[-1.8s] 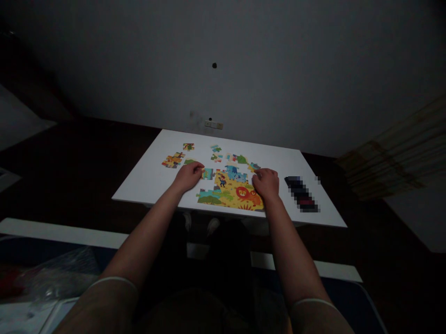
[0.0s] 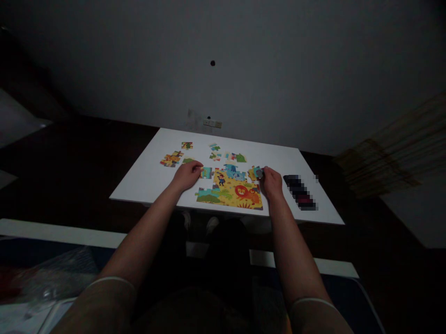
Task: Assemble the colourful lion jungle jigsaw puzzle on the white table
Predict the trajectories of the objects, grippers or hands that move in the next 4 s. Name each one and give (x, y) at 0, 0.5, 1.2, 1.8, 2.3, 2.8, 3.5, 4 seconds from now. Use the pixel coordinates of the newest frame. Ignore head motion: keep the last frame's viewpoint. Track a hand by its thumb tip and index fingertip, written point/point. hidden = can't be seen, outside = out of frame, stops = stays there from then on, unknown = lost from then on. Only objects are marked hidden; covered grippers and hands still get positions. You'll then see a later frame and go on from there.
blue-green jigsaw piece: (259, 173) (259, 173) (255, 177) (256, 177) (258, 177) (258, 176) (216, 181) (210, 184)
right hand: (264, 166)/(259, 174) (260, 168)/(257, 173) (256, 174)/(262, 171) (258, 173)/(259, 169) (266, 167)/(261, 170) (265, 166)/(260, 170) (221, 178)/(222, 166) (215, 182)/(214, 176)

